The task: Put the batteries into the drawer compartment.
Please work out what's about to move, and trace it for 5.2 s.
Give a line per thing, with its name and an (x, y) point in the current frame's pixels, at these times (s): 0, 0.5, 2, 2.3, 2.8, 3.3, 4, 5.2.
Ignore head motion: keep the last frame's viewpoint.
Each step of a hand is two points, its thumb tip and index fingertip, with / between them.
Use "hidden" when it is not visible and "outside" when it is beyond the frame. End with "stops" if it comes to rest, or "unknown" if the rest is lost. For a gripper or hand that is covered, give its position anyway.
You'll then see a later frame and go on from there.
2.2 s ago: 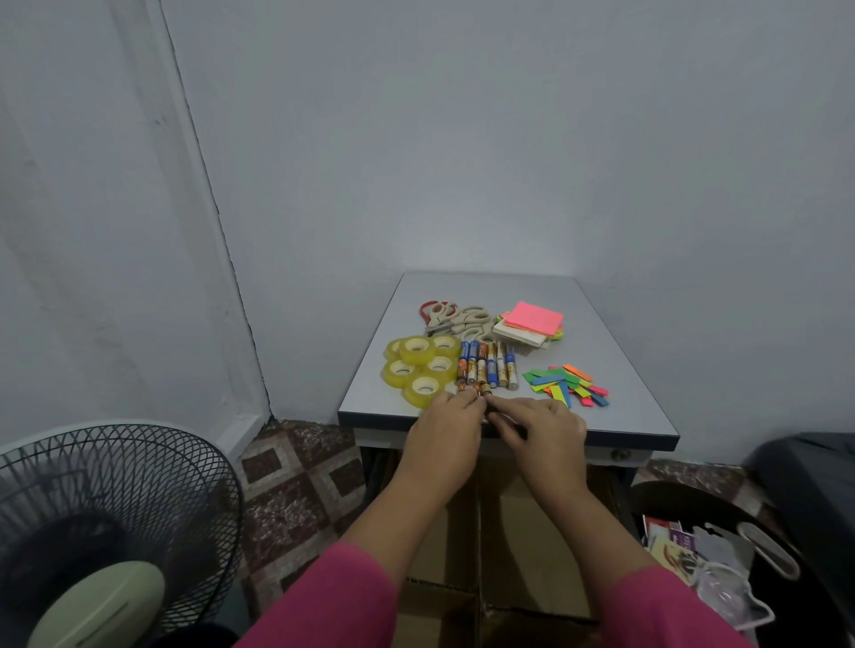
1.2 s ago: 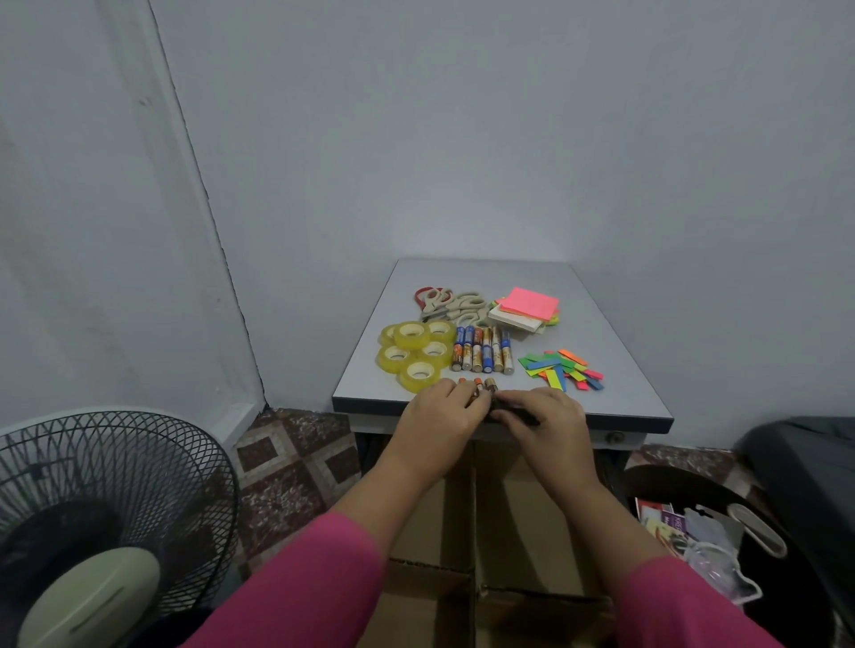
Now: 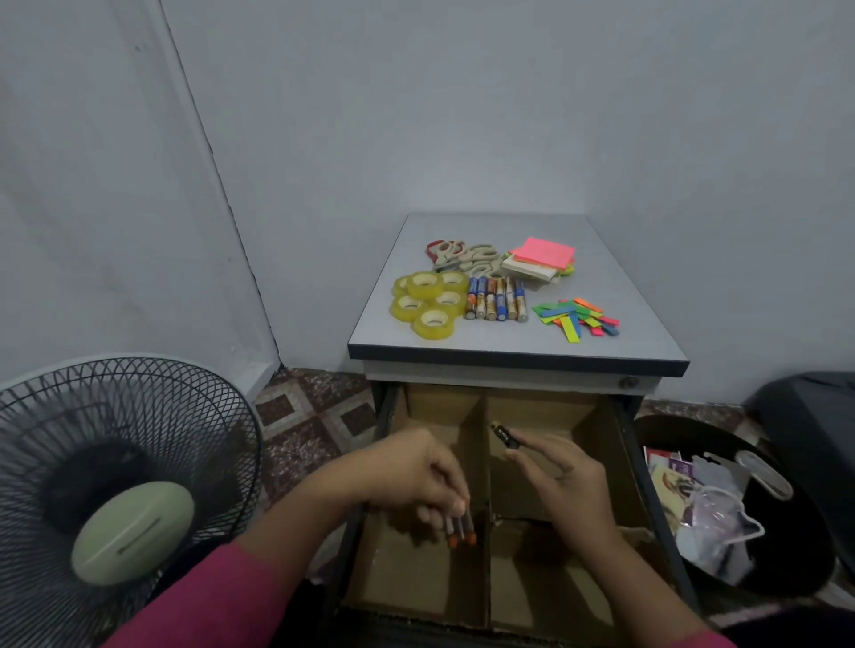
bunch of small orange-tipped batteries: (460, 529) (461, 608) stops
black battery: (505, 436) (506, 443) hidden hidden hidden (475, 562) stops
left hand: (464, 500)/(472, 498) (453, 587)/(455, 579) (407, 448)/(415, 446) (410, 459)/(417, 458) (448, 561)/(440, 558) (455, 540)/(453, 549) (451, 579)/(451, 589) (495, 334)/(505, 321)
right hand: (511, 459)/(509, 432) (508, 462)/(508, 436) (443, 522)/(439, 524) (456, 533)/(454, 532) (484, 469)/(480, 468) (487, 473)/(480, 468) (486, 472)/(479, 466) (531, 337)/(532, 307)

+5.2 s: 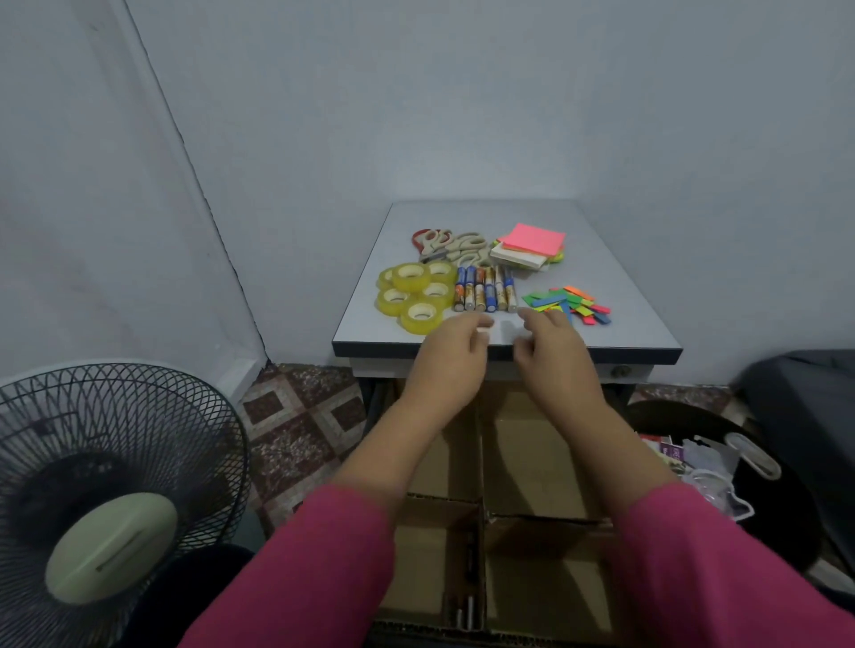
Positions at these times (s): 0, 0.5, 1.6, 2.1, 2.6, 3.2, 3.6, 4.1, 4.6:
gold battery: (501, 298) (502, 295) (489, 349) (473, 458) (457, 563) (459, 558) stops
gold battery: (512, 298) (512, 295) (521, 347) (504, 440) (503, 444) (495, 449) hidden hidden hidden
left hand: (485, 328)/(495, 314) (502, 308)/(507, 302) (477, 353)/(471, 360) (440, 545)/(438, 555) (442, 538)/(454, 539) (440, 549)/(454, 559) (362, 460)/(379, 463) (374, 461)/(389, 463) (373, 464)/(390, 465)
right hand: (522, 330)/(523, 298) (514, 313)/(509, 297) (528, 353)/(526, 341) (518, 446)/(527, 422) (515, 451)/(522, 427) (508, 456)/(511, 437) (435, 531)/(421, 522) (430, 559)/(425, 560) (438, 548)/(431, 549)

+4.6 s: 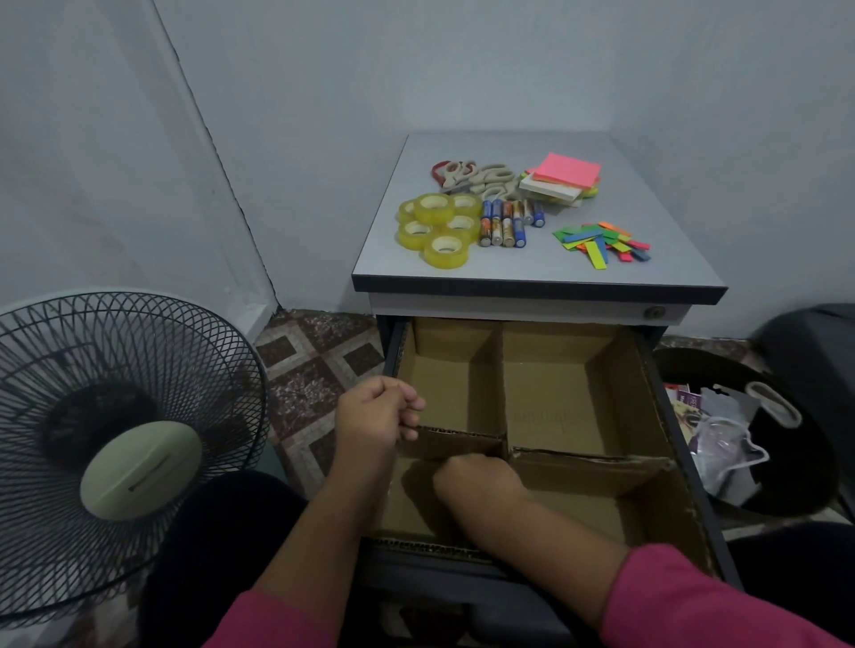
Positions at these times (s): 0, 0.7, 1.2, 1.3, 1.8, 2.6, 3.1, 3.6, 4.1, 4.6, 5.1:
gold battery: (508, 233) (508, 233) (512, 237) (514, 241) (511, 259) (477, 402) (457, 483) hidden hidden hidden (458, 483)
blue battery: (520, 233) (520, 233) (524, 244) (527, 251) (530, 261) (530, 370) (520, 376) (451, 509) (456, 517) (461, 524) (465, 531)
left hand: (396, 399)/(414, 399) (502, 253)/(505, 227) (509, 241)/(509, 231) (509, 241)/(507, 220) (510, 259)/(495, 261) (440, 471)/(438, 473) (435, 480)/(436, 482) (391, 387)/(398, 391) (406, 390)/(413, 395) (407, 393)/(415, 397) (497, 271)/(502, 243)
right hand: (460, 480)/(452, 481) (534, 251)/(535, 216) (523, 253)/(526, 231) (523, 255)/(523, 230) (543, 267)/(542, 246) (539, 383)/(550, 358) (530, 388)/(542, 362) (454, 477)/(436, 483) (452, 482)/(445, 481) (455, 481)/(452, 482) (533, 252)/(528, 233)

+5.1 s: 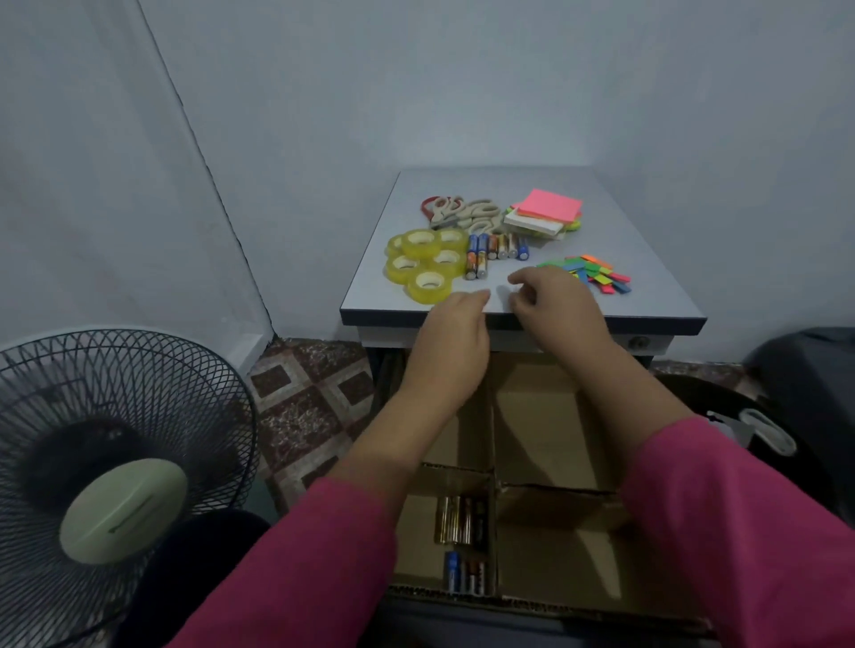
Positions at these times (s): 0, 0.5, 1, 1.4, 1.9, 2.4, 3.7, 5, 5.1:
orange and silver battery: (470, 266) (479, 275) (489, 286) (458, 437) (452, 500) (463, 516) hidden hidden hidden
gold battery: (481, 265) (488, 272) (506, 287) (511, 393) (504, 409) (502, 412) (499, 414) (403, 517) (402, 525)
left hand: (480, 306)/(485, 278) (478, 278)/(475, 271) (487, 284)/(472, 290) (445, 446)/(443, 453) (434, 499)/(433, 508) (465, 517)/(452, 531) (459, 506)/(468, 503) (385, 413)/(386, 408) (386, 412)/(387, 409)
right hand: (516, 287)/(511, 268) (493, 285)/(492, 266) (505, 293)/(503, 281) (526, 400)/(529, 380) (521, 415)/(523, 398) (518, 417)/(518, 402) (515, 422)/(516, 404) (443, 508)/(429, 506) (426, 507)/(410, 497)

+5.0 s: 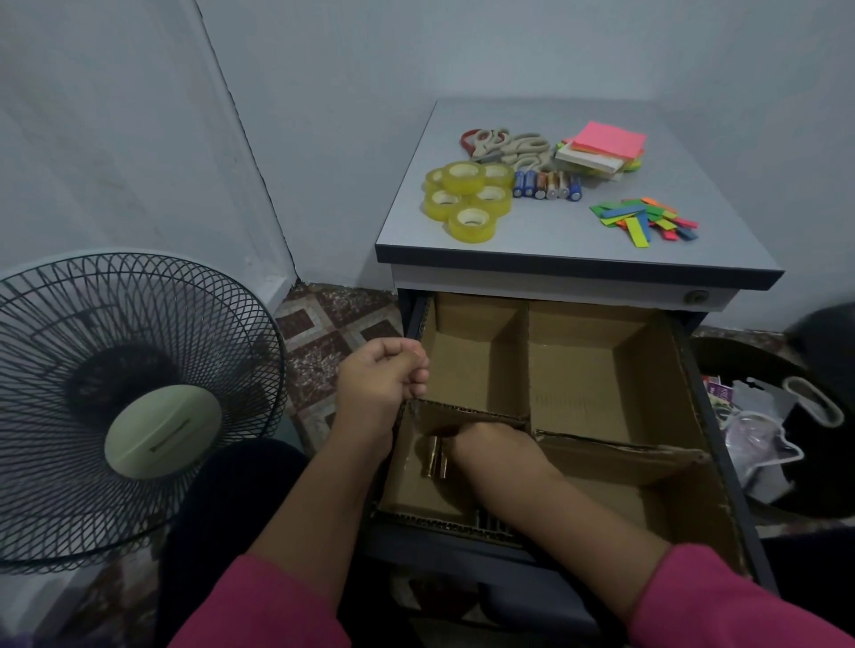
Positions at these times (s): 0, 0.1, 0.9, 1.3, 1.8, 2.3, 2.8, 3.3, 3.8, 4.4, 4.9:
gold battery: (433, 457) (432, 464) hidden hidden (451, 458) stops
blue battery: (574, 188) (574, 188) (574, 188) (574, 188) (574, 188) (574, 188) (577, 192) (580, 197) (579, 214) (540, 330) (503, 421)
gold battery: (564, 186) (564, 186) (564, 186) (564, 186) (564, 186) (564, 186) (567, 188) (570, 191) (566, 207) (507, 307) (448, 405)
left hand: (420, 354)/(422, 349) (421, 353)/(423, 350) (421, 356)/(423, 351) (420, 355)/(422, 352) (424, 361)/(430, 356) (529, 240)/(539, 217) (554, 204)/(568, 180) (555, 210)/(560, 202) (562, 206)/(545, 204) (484, 327)/(483, 317) (448, 383)/(442, 374)
right hand: (473, 451)/(459, 449) (457, 449)/(440, 439) (453, 451)/(448, 448) (456, 452)/(453, 449) (451, 435)/(446, 433) (581, 227)/(571, 224) (566, 215)/(569, 196) (578, 219)/(576, 208) (581, 213)/(591, 215) (557, 340)/(554, 326) (472, 473)/(461, 467)

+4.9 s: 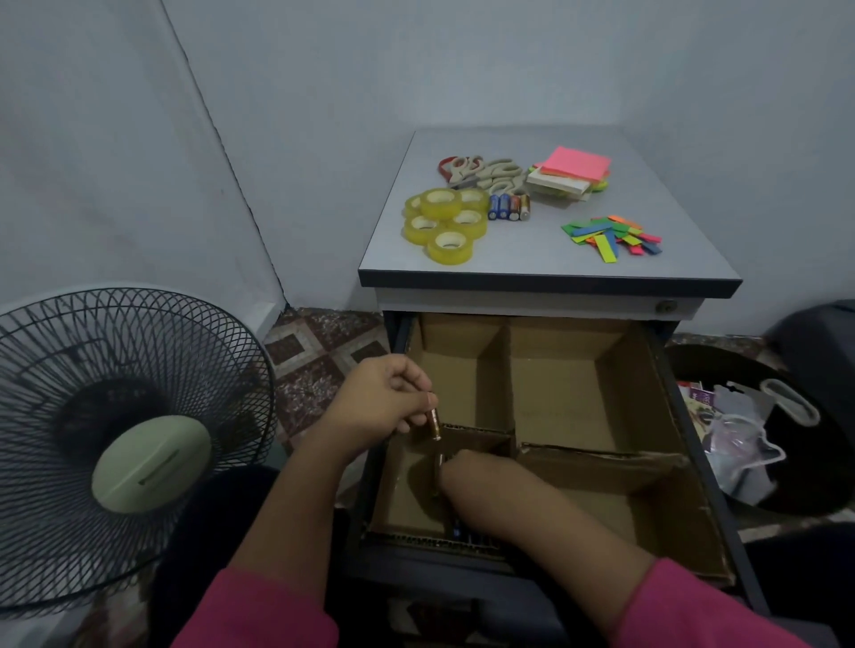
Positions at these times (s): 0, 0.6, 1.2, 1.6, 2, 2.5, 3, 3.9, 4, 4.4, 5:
blue battery: (488, 434) (459, 525) stops
gold battery: (434, 422) (441, 475) hidden hidden hidden hidden (431, 473) stops
orange and silver battery: (514, 208) (514, 208) (514, 208) (514, 208) (514, 208) (514, 208) (514, 208) (517, 211) (521, 216) (510, 261) (490, 342)
gold battery: (525, 208) (525, 208) (525, 208) (525, 208) (525, 208) (525, 208) (525, 208) (528, 213) (530, 218) (540, 240) (523, 342)
left hand: (433, 401)/(428, 392) (428, 437)/(433, 445) (425, 467)/(433, 472) (424, 473)/(432, 476) (427, 473)/(431, 468) (428, 488)/(427, 493) (485, 277)/(499, 283) (511, 223)/(513, 220) (512, 224)/(509, 227) (521, 229)/(508, 232) (485, 352)/(484, 359)
right hand: (462, 490)/(451, 484) (488, 416)/(477, 409) (511, 409)/(507, 404) (513, 409)/(507, 405) (513, 409)/(509, 405) (514, 410)/(508, 405) (548, 273)/(542, 256) (531, 229)/(522, 215) (533, 234)/(527, 227) (549, 247)/(553, 254) (533, 357)/(533, 358)

